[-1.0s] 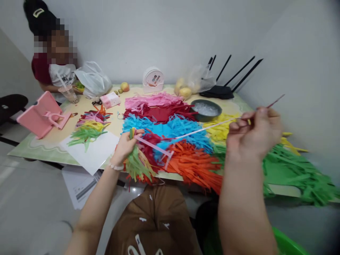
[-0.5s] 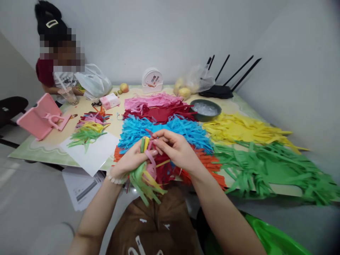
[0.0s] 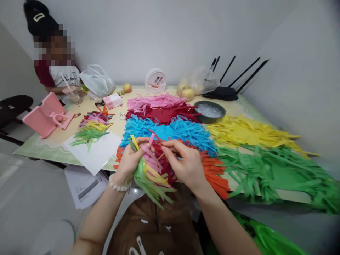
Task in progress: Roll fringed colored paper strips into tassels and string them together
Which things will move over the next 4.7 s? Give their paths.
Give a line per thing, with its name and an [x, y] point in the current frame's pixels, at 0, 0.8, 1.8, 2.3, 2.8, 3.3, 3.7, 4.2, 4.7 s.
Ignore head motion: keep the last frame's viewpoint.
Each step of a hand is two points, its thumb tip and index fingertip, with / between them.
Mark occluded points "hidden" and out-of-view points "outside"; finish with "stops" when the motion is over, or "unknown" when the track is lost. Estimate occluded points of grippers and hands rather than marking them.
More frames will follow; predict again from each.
multicolored paper tassel bunch: [151, 171] [153, 173] [151, 160] [150, 168] [150, 168] [156, 169] [156, 165] [151, 166] [147, 163]
red needle with white string: [159, 140] [156, 136] [176, 131] [153, 134] [155, 137] [154, 136] [180, 131] [153, 135] [149, 138]
left hand: [151, 144]/[151, 143] [160, 153]/[162, 154] [152, 135]/[154, 140] [152, 145]/[152, 154] [147, 144]/[151, 137] [145, 149]/[152, 146] [150, 145]/[153, 143] [150, 143]/[153, 142] [142, 138]/[143, 135]
right hand: [164, 147]/[160, 148] [159, 150]/[157, 145] [180, 128]/[180, 127] [157, 140]/[156, 141] [154, 149]/[152, 152] [154, 147]/[153, 143] [172, 133]/[172, 134] [158, 138]/[155, 138] [149, 143]/[146, 142]

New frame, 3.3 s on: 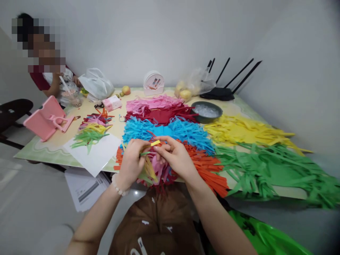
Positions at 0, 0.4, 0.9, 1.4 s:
multicolored paper tassel bunch: [156, 169] [155, 165] [151, 166] [147, 163]
red needle with white string: [154, 137] [178, 131] [152, 135] [149, 139]
left hand: [144, 150]/[152, 146] [150, 146]/[153, 143] [150, 143]/[152, 142] [142, 139]/[143, 136]
right hand: [154, 147]/[153, 143] [170, 133]/[170, 134] [157, 138]/[154, 139] [149, 143]/[146, 142]

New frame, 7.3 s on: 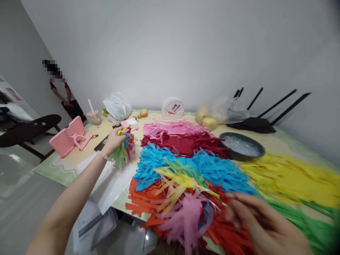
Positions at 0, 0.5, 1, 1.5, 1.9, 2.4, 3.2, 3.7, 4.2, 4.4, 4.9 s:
multicolored paper tassel bunch: [123, 145] [161, 203] [163, 221] [159, 221] [161, 218] [163, 220] [162, 215] [160, 224] [161, 218] [163, 222] [164, 223]
red needle with white string: [223, 202] [177, 166] [185, 179] [179, 189] [188, 192] [180, 174] [178, 179] [179, 185] [177, 191] stops
left hand: [129, 135]/[129, 133] [178, 186]/[169, 176] [175, 184]/[169, 175] [174, 195]/[172, 188] [172, 193]/[176, 190] [178, 192]/[176, 181] [178, 197]/[170, 186] [168, 189]/[167, 179] [169, 189]/[162, 185] [169, 190]/[162, 186] [170, 190]/[162, 189]
right hand: [227, 200]/[225, 198] [173, 170]/[172, 169] [192, 182]/[184, 175] [186, 199]/[176, 193] [199, 186]/[195, 184] [175, 177]/[173, 175] [177, 184]/[175, 181] [184, 196]/[178, 192] [180, 201]/[177, 207] stops

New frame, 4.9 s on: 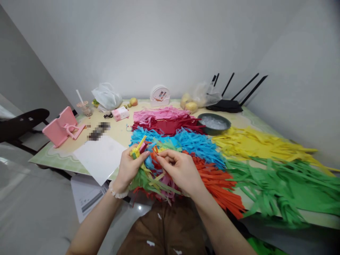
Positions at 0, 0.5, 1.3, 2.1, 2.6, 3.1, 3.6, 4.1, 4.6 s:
multicolored paper tassel bunch: [147, 174] [149, 172] [146, 164] [144, 161] [142, 160] [142, 163] stops
red needle with white string: [156, 152] [158, 153] [180, 134] [156, 135] [156, 141] [155, 142] stops
left hand: [151, 152]/[145, 154] [154, 156]/[149, 157] [156, 153]/[153, 150] [155, 140]/[153, 139] [151, 141]/[148, 138] [147, 139]/[149, 134] [149, 140]/[150, 136] [148, 141]/[148, 138] [151, 141]/[150, 139]
right hand: [157, 157]/[156, 163] [157, 155]/[154, 154] [185, 128]/[190, 131] [153, 135]/[154, 138] [158, 143]/[154, 140] [158, 143]/[154, 140] [156, 143]/[156, 140] stops

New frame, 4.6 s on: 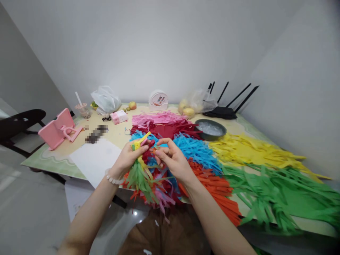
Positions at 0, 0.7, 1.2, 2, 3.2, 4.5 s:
red needle with white string: [154, 149] [156, 149] [162, 137] [152, 138] [149, 146] [146, 138]
left hand: [151, 146]/[149, 144] [150, 146]/[147, 143] [154, 148]/[149, 150] [147, 143]/[148, 149] [143, 143]/[144, 142] [146, 146]/[146, 142]
right hand: [155, 150]/[157, 147] [157, 149]/[159, 147] [164, 134]/[168, 137] [151, 138]/[152, 139] [149, 148]/[146, 153] [146, 137]/[146, 138]

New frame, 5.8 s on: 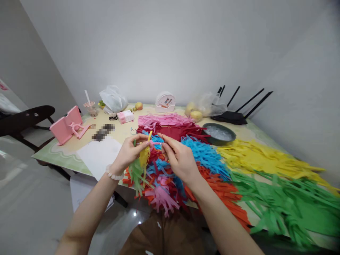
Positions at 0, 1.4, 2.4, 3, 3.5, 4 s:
multicolored paper tassel bunch: [140, 164] [146, 163] [144, 165] [144, 162] [145, 161] [149, 165]
red needle with white string: [160, 143] [159, 145] [160, 135] [159, 145] [160, 145] [162, 143]
left hand: [153, 142]/[152, 141] [156, 152]/[157, 151] [153, 143]/[153, 141] [153, 144]/[153, 141] [152, 142]/[152, 139] [158, 148]/[161, 146]
right hand: [163, 144]/[155, 136] [157, 147]/[158, 148] [166, 135]/[163, 136] [161, 147]/[157, 144] [162, 147]/[158, 144] [158, 143]/[160, 144]

